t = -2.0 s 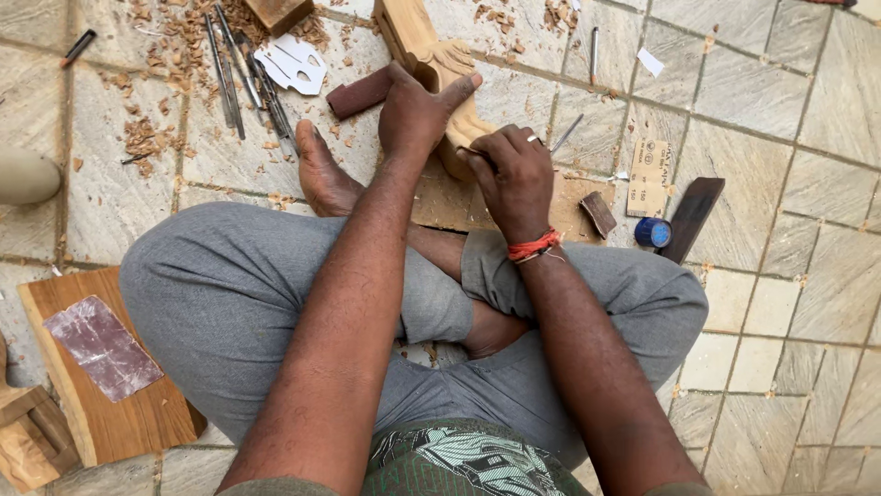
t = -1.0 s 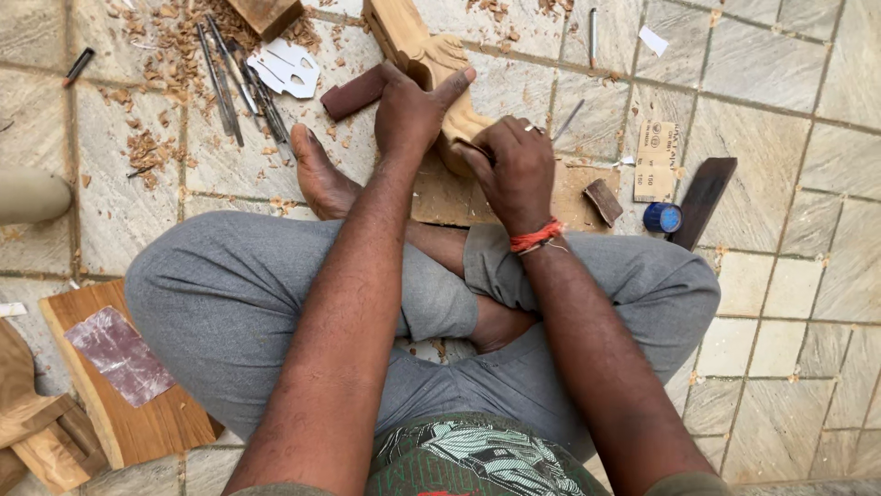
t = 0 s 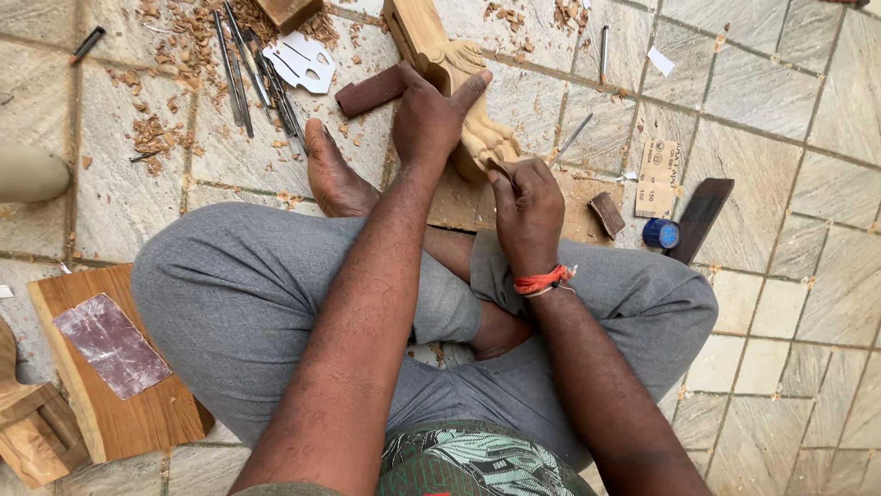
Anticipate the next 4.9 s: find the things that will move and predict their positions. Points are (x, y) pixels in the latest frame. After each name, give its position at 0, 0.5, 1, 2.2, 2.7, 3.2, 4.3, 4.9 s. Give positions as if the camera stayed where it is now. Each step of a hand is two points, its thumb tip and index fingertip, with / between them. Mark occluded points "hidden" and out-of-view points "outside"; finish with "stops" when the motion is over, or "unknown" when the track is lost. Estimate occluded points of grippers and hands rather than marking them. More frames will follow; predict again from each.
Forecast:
carved wooden lion-paw furniture leg: (453, 65) (450, 61) (448, 59) (415, 69) (416, 136) (406, 139) (404, 116) (418, 125)
small folded piece of sandpaper: (502, 167) (499, 151) (493, 144) (508, 151) (489, 174) stops
left hand: (488, 81)/(398, 66) (488, 84)/(397, 66) (486, 81)/(395, 63) (453, 100)/(372, 72) (416, 138)/(341, 104) (375, 124)/(325, 93) (361, 82)/(300, 36) (380, 88)/(310, 28)
right hand: (492, 169)/(495, 162) (492, 165)/(493, 154) (494, 165)/(495, 156) (519, 158)/(516, 159) (504, 179)/(505, 160) (491, 198)/(505, 154) (491, 171)/(488, 181) (490, 174)/(488, 185)

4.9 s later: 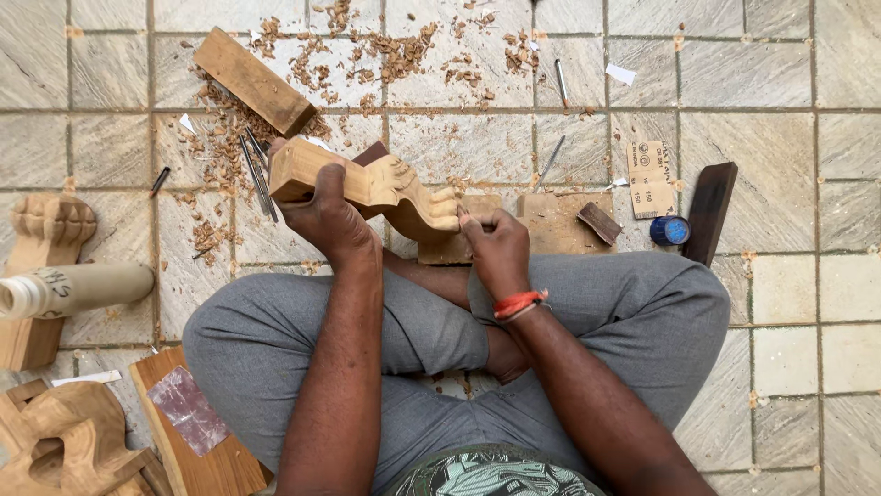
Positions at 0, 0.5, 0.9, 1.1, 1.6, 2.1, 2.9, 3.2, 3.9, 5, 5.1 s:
carved wooden lion-paw furniture leg: (374, 185) (373, 178) (374, 179) (369, 175) (362, 168) (365, 176) (368, 165) (375, 174) (376, 172) (391, 169) (396, 177)
small folded piece of sandpaper: (460, 211) (459, 198) (464, 214) (484, 207) (458, 195) (462, 212) (462, 196) (463, 204) (484, 185) (468, 178) (463, 183)
left hand: (332, 165)/(279, 137) (344, 166)/(286, 136) (328, 158)/(279, 136) (317, 161)/(280, 141) (313, 151)/(288, 142) (308, 143)/(286, 136) (324, 150)/(300, 136) (333, 152)/(286, 121) (339, 158)/(289, 122) (369, 161)/(321, 116) (378, 160)/(331, 111)
right hand: (463, 210)/(468, 220) (464, 208)/(464, 221) (465, 217)/(472, 222) (481, 223)/(487, 229) (462, 209)/(469, 212) (458, 203)/(465, 205) (461, 201)/(464, 209) (462, 201)/(466, 212) (477, 200)/(479, 207) (474, 188)/(476, 199) (471, 187)/(475, 197)

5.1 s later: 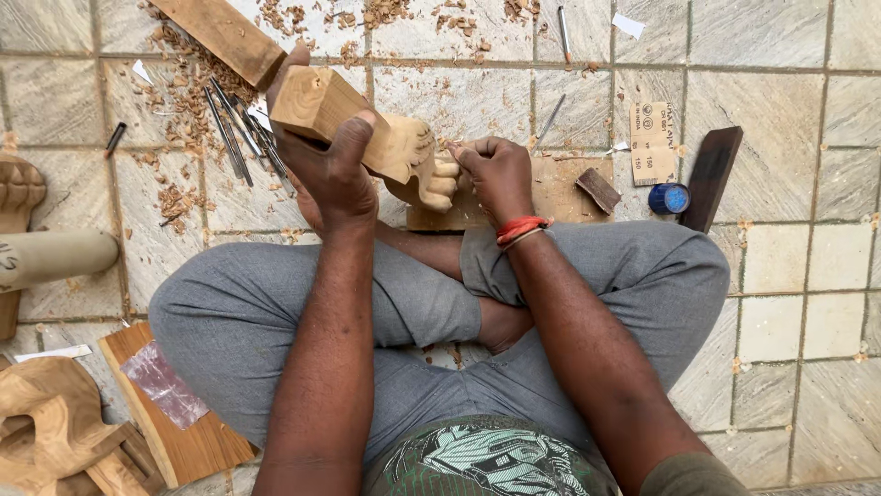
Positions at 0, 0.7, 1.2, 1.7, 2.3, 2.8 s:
small folded piece of sandpaper: (453, 147) (462, 184) (462, 175) (466, 180) (455, 175) (436, 180)
left hand: (360, 123)/(301, 60) (335, 116)/(267, 70) (340, 125)/(273, 74) (348, 122)/(280, 74) (341, 119)/(275, 83) (344, 117)/(288, 84)
right hand: (461, 153)/(465, 164) (466, 186)/(470, 193) (469, 181)/(471, 191) (468, 182)/(474, 188) (460, 179)/(459, 174) (453, 185)/(452, 178)

